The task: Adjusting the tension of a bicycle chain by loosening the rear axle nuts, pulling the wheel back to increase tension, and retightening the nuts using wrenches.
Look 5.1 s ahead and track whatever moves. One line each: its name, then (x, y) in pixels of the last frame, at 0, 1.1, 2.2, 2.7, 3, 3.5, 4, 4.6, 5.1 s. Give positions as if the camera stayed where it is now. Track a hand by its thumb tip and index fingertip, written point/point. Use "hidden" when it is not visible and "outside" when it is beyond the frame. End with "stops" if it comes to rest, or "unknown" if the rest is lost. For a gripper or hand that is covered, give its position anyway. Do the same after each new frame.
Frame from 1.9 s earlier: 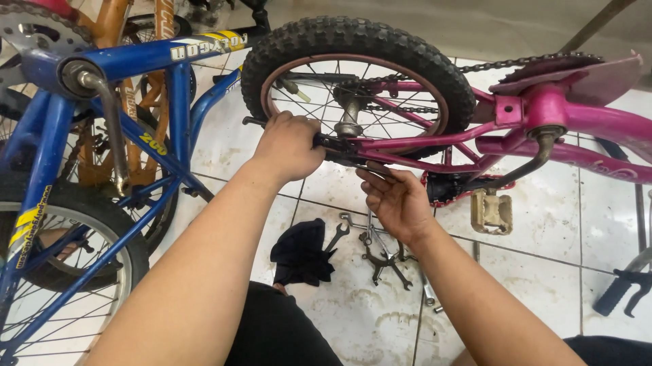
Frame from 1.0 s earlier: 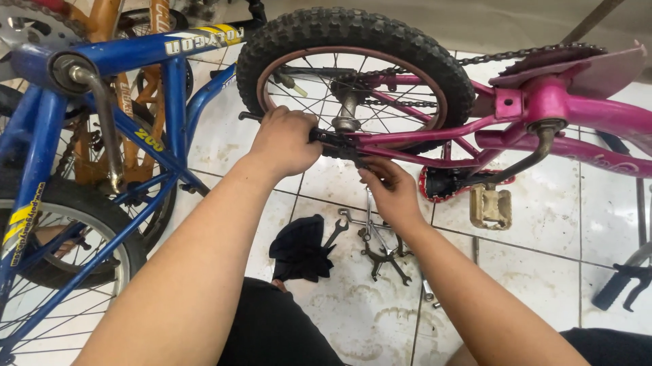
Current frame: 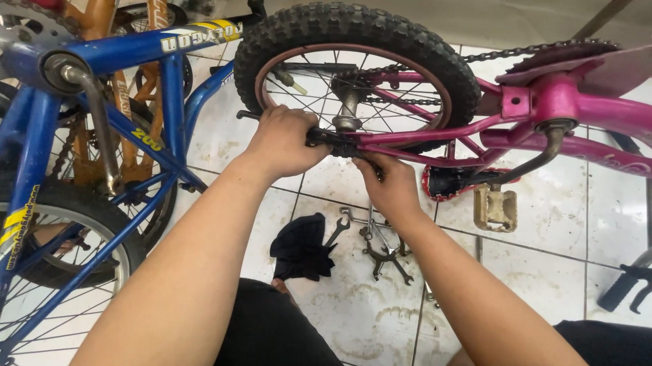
dark open-end wrench: (373, 167) (332, 168) (379, 173) (376, 172) (381, 175) (391, 165) (389, 163) (361, 172) (322, 172)
right hand: (355, 163)/(359, 158) (325, 159)/(323, 156) (384, 179)/(386, 173) (380, 180)/(384, 175) (377, 179)/(381, 170) (393, 170)/(388, 161) (387, 171)/(383, 164) (362, 177)/(359, 172) (325, 167)/(322, 167)

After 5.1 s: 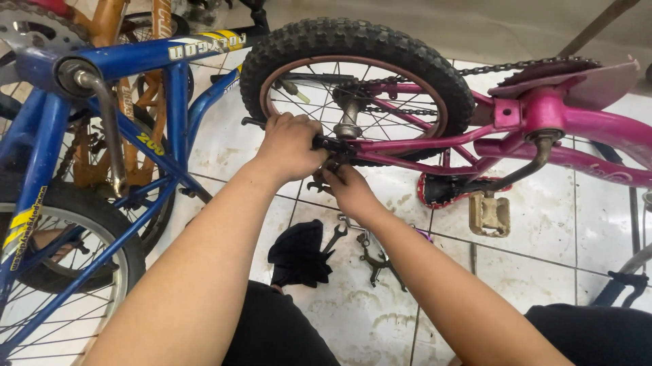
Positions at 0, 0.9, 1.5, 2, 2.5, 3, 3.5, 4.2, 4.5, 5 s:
dark open-end wrench: (322, 175) (322, 183) (346, 165) (354, 164) hidden hidden hidden (329, 169) (318, 170) (406, 217)
left hand: (321, 154)/(317, 143) (319, 153)/(318, 143) (318, 151)/(318, 143) (320, 154)/(319, 144) (334, 163)/(324, 143) (340, 165)/(323, 141) (344, 164)/(324, 137) (338, 163)/(326, 136) (335, 162)/(325, 136) (343, 158)/(327, 137)
right hand: (325, 170)/(322, 170) (331, 173)/(324, 175) (349, 165)/(345, 176) (353, 168)/(353, 166) (356, 169)/(361, 163) (356, 167)/(358, 170) (358, 165)/(363, 172) (336, 160)/(330, 169) (330, 161)/(327, 162) (393, 217)/(398, 217)

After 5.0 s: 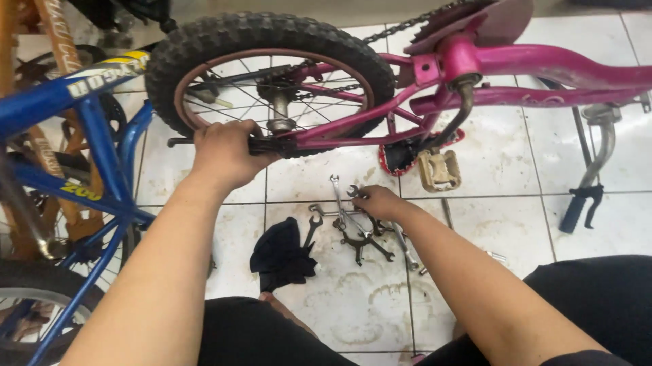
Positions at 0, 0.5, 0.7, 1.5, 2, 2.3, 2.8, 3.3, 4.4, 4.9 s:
dark open-end wrench: (365, 196) (410, 223) (410, 221) (438, 226) (442, 227) (452, 225) (452, 215) (451, 232) stops
large silver ring wrench: (404, 244) (404, 244) (404, 244) (404, 244) (404, 244) (404, 244) (404, 244) (404, 244) (395, 228) (504, 185)
left hand: (277, 159)/(257, 143) (271, 156)/(237, 148) (266, 163)/(240, 154) (265, 162)/(247, 145) (274, 172)/(243, 155) (286, 171)/(252, 172) (299, 167)/(257, 158) (307, 169)/(254, 150) (316, 172)/(262, 145) (363, 174)/(322, 170)
right hand: (351, 200)/(358, 198) (423, 236)/(415, 226) (421, 233)/(413, 224) (445, 232)/(429, 215) (453, 239)/(439, 223) (459, 235)/(454, 216) (450, 224)/(446, 211) (411, 235)/(403, 228) (395, 231)/(393, 231) (514, 217)/(517, 210)

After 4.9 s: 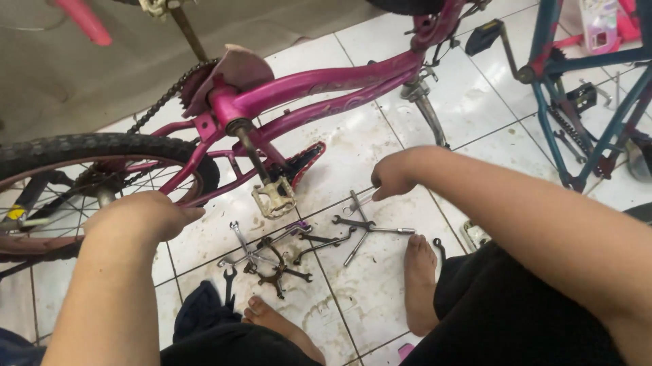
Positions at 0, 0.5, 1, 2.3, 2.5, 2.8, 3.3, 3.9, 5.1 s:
large silver ring wrench: (356, 173) (462, 26) outside outside outside (484, 3) outside (462, 45) (433, 67)
left hand: (200, 215)/(164, 223) (284, 160)/(230, 163) (282, 169)/(243, 161) (269, 153)/(254, 174) (268, 154)/(254, 176) (264, 153)/(250, 177) (267, 154)/(254, 177) (273, 155)/(257, 170) (287, 170)/(270, 136)
right hand: (378, 199)/(386, 189) (471, 18)/(457, 44) outside/(508, 17) outside/(495, 2) outside/(483, 0) outside/(473, 5) outside/(493, 2) (471, 26)/(458, 44) (439, 70)/(420, 58)

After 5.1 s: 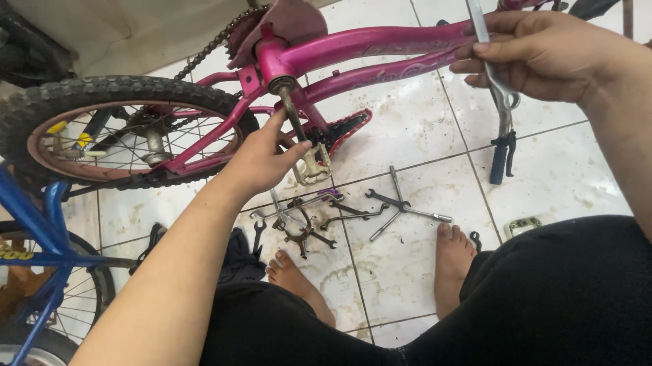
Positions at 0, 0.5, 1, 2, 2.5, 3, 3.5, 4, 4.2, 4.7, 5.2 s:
large silver ring wrench: (484, 41) outside outside outside outside outside outside outside outside outside outside
pink child's bicycle: (276, 63) (276, 63) (276, 63) (276, 63) (275, 86) (268, 90) (264, 96) (256, 99) (256, 100) (264, 99) (264, 99)
left hand: (303, 147)/(290, 108) (292, 119)/(282, 144) (282, 122)/(275, 156) (286, 126)/(282, 155) (283, 125)/(279, 156) (283, 126)/(283, 154) (281, 132)/(283, 155) (273, 135)/(277, 157) (275, 133)/(281, 157) (283, 155)/(269, 157) (274, 42)/(205, 11)
right hand: (489, 45)/(469, 28) outside outside outside outside/(545, 26) outside/(560, 28) outside/(563, 36) outside/(573, 34) outside/(571, 32) outside/(563, 26) outside/(547, 24)

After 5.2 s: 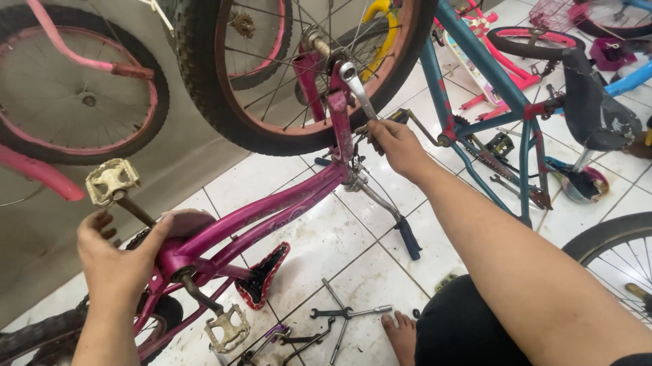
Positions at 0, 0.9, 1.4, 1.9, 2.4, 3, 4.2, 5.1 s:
large silver ring wrench: (372, 117) (383, 116) (380, 112) (386, 105) (386, 107) (380, 112) (373, 117) (349, 199)
pink child's bicycle: (176, 258) (189, 255) (195, 246) (199, 243) (196, 244) (157, 264) (164, 267) (174, 269)
left hand: (167, 220)/(101, 214) (197, 207)/(142, 227) (200, 205)/(134, 220) (203, 204)/(141, 215) (201, 204)/(138, 217) (255, 128)/(139, 99) (234, 110)/(208, 109) (338, 216)/(294, 179)
right hand: (371, 121)/(369, 144) (375, 133)/(385, 146) (374, 142)/(391, 149) (384, 133)/(388, 141) (384, 134)/(389, 142) (380, 128)/(383, 141) (372, 133)/(379, 144) (345, 215)/(360, 232)

